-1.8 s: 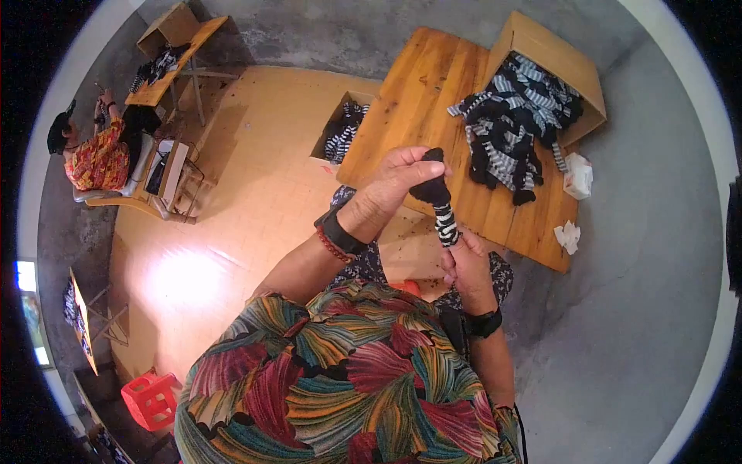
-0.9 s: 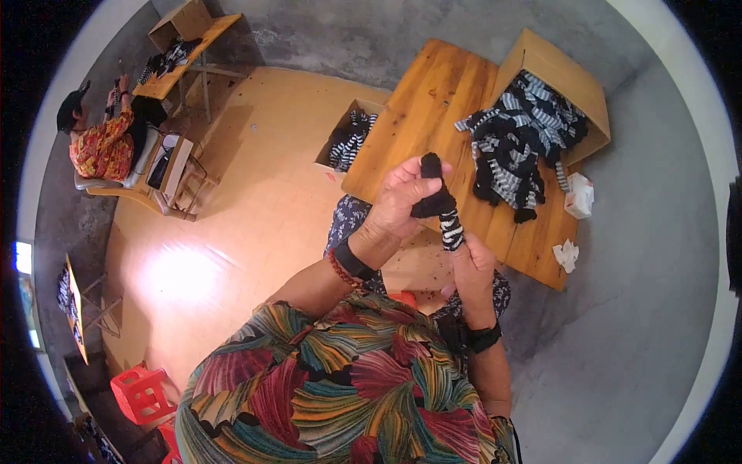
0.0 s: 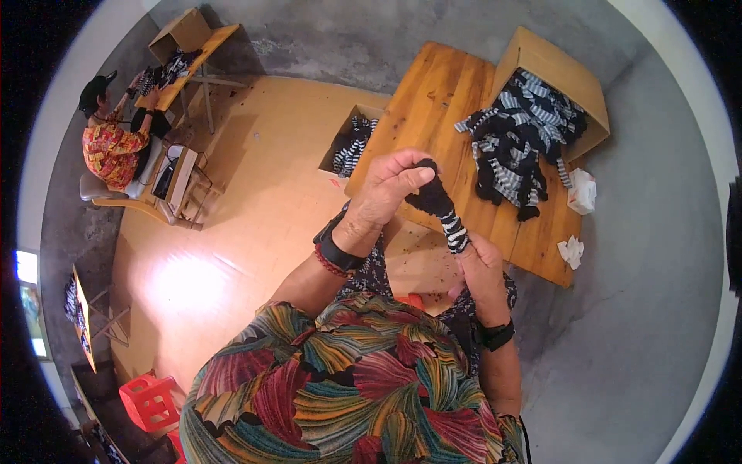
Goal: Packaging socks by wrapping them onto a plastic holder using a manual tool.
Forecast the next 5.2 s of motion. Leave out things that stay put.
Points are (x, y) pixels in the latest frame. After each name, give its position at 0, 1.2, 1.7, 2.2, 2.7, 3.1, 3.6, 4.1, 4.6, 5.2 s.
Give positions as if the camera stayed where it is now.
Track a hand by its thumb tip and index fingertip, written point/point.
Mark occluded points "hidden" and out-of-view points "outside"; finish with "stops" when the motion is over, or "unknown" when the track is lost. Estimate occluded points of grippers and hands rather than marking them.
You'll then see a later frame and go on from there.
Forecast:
black and white striped sock: (441, 206) (441, 207) (451, 205) (447, 220) (441, 227) (448, 218) (408, 177) (438, 234) (426, 230) (348, 142)
thin black stick with gold band: hidden hidden hidden hidden hidden hidden (505, 238) (453, 221) (449, 230) (460, 226)
left hand: (429, 176)/(434, 171) (427, 197)/(428, 196) (422, 163)/(432, 165) (447, 188)/(443, 200) (434, 177)/(440, 188) (433, 207)/(433, 204) (399, 180)/(392, 177) (430, 201)/(427, 195) (406, 198)/(407, 195) (340, 116)/(338, 112)
right hand: (459, 239)/(455, 251) (452, 236)/(445, 245) (464, 244)/(459, 251) (473, 251)/(476, 258) (479, 260)/(482, 264) (474, 258)/(471, 263) (500, 263)/(496, 271) (438, 260)/(439, 256) (444, 262)/(441, 264) (459, 251)/(456, 252)

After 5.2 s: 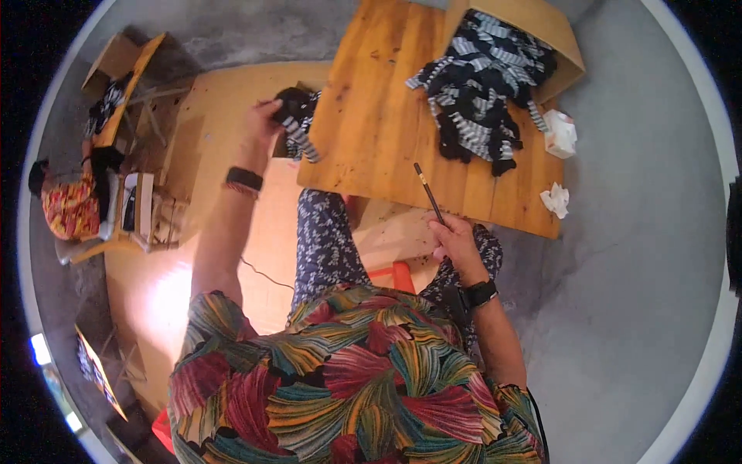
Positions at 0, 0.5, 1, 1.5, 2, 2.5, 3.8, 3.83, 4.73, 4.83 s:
black and white striped sock: hidden hidden (461, 114) (427, 169) (437, 210) (425, 216) (414, 208) (413, 207) (410, 220) (410, 225)
thin black stick with gold band: (430, 196) (495, 179) (501, 192) (462, 184) (464, 181) (443, 180) (439, 185) (432, 185) (418, 187) (418, 188)
left hand: (280, 102)/(277, 98) (435, 136)/(441, 126) (461, 128)/(456, 125) (429, 160)/(429, 152) (425, 194)/(423, 191) (420, 203)/(424, 207) (410, 212)/(413, 216) (412, 214)/(412, 217) (399, 215)/(404, 210) (399, 217)/(405, 213)
right hand: (433, 224)/(430, 224) (484, 201)/(481, 205) (489, 214)/(486, 216) (441, 216)/(442, 208) (447, 206)/(442, 209) (429, 213)/(427, 215) (420, 220)/(418, 225) (419, 220)/(416, 224) (412, 219)/(411, 225) (412, 222)/(410, 227)

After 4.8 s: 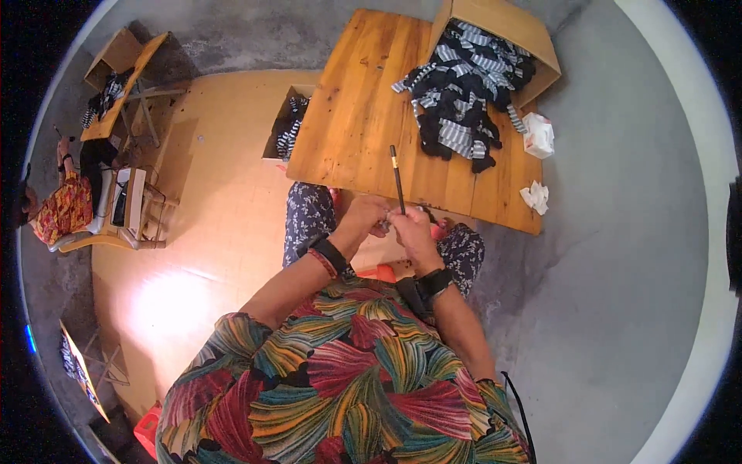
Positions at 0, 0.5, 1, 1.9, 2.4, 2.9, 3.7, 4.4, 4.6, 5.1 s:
black and white striped sock: (391, 217) (386, 196) (392, 206) (399, 203) (394, 225) (392, 233) (400, 224) (384, 194) (389, 198) (390, 211)
thin black stick with gold band: (398, 181) (411, 171) (396, 180) (399, 185) (384, 186) (399, 185) (383, 190) (391, 162) stops
left hand: (380, 210)/(386, 207) (394, 214)/(392, 217) (387, 204)/(391, 200) (394, 206)/(397, 204) (382, 227)/(386, 226) (390, 224)/(391, 224) (391, 229)/(398, 223) (374, 192)/(376, 190) (374, 196)/(376, 191) (382, 210)/(387, 203)
right hand: (392, 214)/(390, 219) (408, 210)/(408, 214) (396, 219)/(396, 223) (404, 211)/(411, 214) (402, 221)/(397, 219) (403, 229)/(399, 230) (396, 218)/(398, 217) (390, 200)/(391, 199) (389, 196)/(386, 196) (395, 197)/(390, 201)

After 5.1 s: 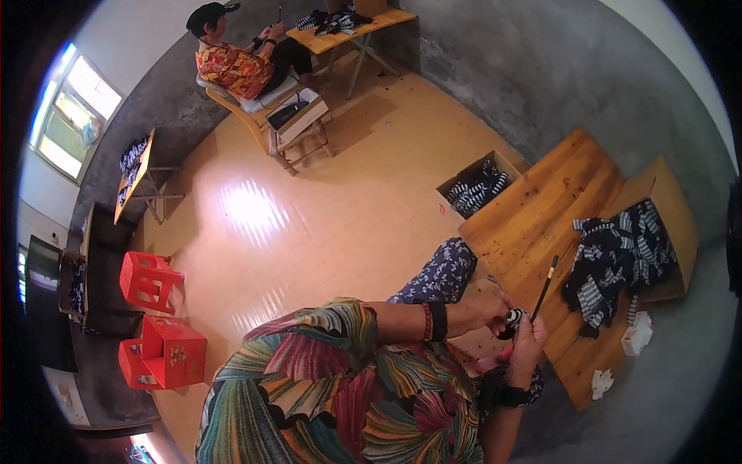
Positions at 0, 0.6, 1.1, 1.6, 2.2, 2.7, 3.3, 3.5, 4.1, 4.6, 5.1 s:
black and white striped sock: (512, 321) (523, 321) (514, 322) (515, 308) (514, 329) (495, 331) (514, 309) (513, 285) (518, 285) (527, 277) (533, 268)
thin black stick with gold band: (544, 290) (550, 291) (554, 291) (545, 294) (545, 297) (532, 297) (545, 301) (534, 310) (511, 317) (513, 314) (523, 297)
left hand: (507, 315)/(514, 313) (520, 311)/(525, 308) (513, 314)/(519, 314) (513, 301)/(519, 297) (517, 319)/(522, 315) (514, 316)/(514, 320) (526, 299)/(534, 292) (522, 253)/(531, 257) (533, 269)/(536, 257) (542, 275)/(542, 256) (541, 244)/(556, 248)
right hand: (525, 314)/(519, 314) (526, 315)/(522, 318) (529, 320)/(523, 324) (521, 318)/(514, 321) (523, 327)/(521, 327) (514, 330)/(513, 332) (528, 321)/(519, 323) (531, 341)/(518, 343) (511, 336)/(506, 342) (512, 325)/(500, 333) (524, 311)/(512, 320)

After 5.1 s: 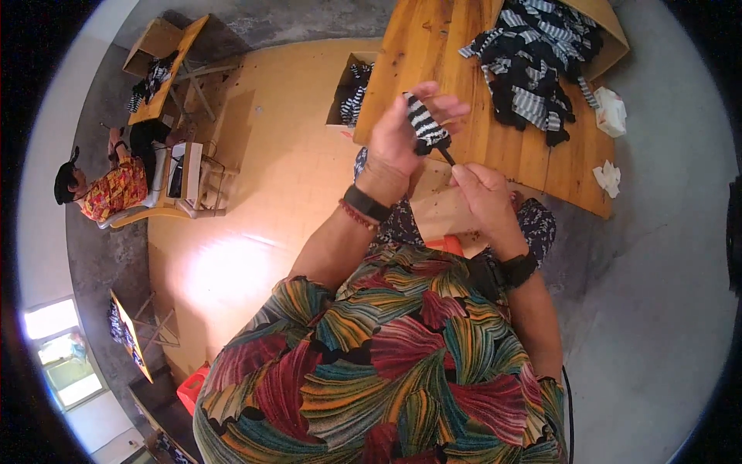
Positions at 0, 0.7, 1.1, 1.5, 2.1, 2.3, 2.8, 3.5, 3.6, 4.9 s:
black and white striped sock: (425, 124) (421, 120) (407, 120) (406, 121) (422, 141) (430, 142) (428, 125) (432, 135) (430, 127) (455, 137)
thin black stick with gold band: (446, 155) (444, 158) (439, 149) (447, 163) (452, 171) (454, 179) (456, 163) (458, 180) hidden hidden
left hand: (411, 97)/(435, 88) (441, 122)/(438, 117) (406, 90)/(414, 88) (398, 87)/(403, 90) (438, 120)/(434, 110) (451, 132)/(443, 119) (421, 98)/(431, 99) (456, 125)/(440, 109) (463, 136)/(449, 117) (439, 97)/(444, 82)
right hand: (458, 168)/(455, 183) (450, 164)/(448, 187) (455, 167)/(459, 182) (475, 187)/(483, 202) (461, 184)/(473, 198) (454, 181)/(461, 199) (469, 179)/(472, 200) (458, 182)/(462, 197) (457, 173)/(450, 184) (475, 173)/(469, 189)

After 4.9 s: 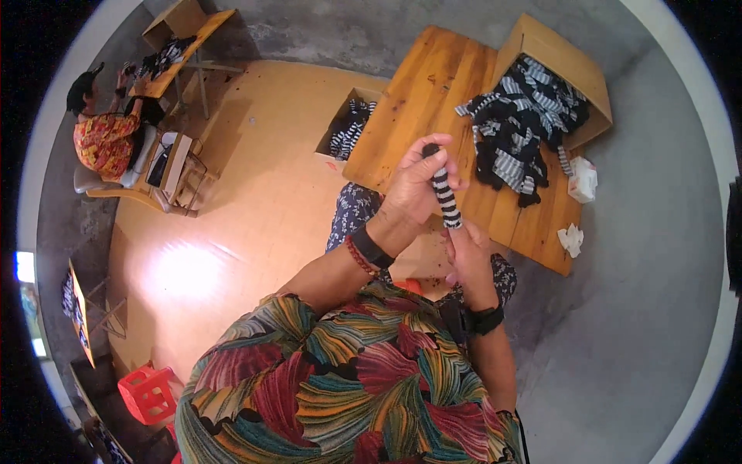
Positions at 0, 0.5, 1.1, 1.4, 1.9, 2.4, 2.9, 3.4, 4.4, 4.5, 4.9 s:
left hand: (439, 152)/(444, 139) (466, 180)/(468, 150) (439, 149)/(451, 151) (449, 159)/(454, 139) (465, 184)/(470, 168) (433, 149)/(456, 153) (450, 160)/(443, 132) (460, 181)/(458, 147) (469, 178)/(462, 170) (468, 179)/(462, 170) (442, 155)/(452, 151)
right hand: (453, 224)/(446, 237) (456, 231)/(452, 247) (457, 233)/(452, 245) (461, 232)/(454, 252) (451, 225)/(443, 242) (458, 230)/(452, 248) (457, 231)/(448, 248) (454, 218)/(444, 231) (461, 222)/(454, 238) stops

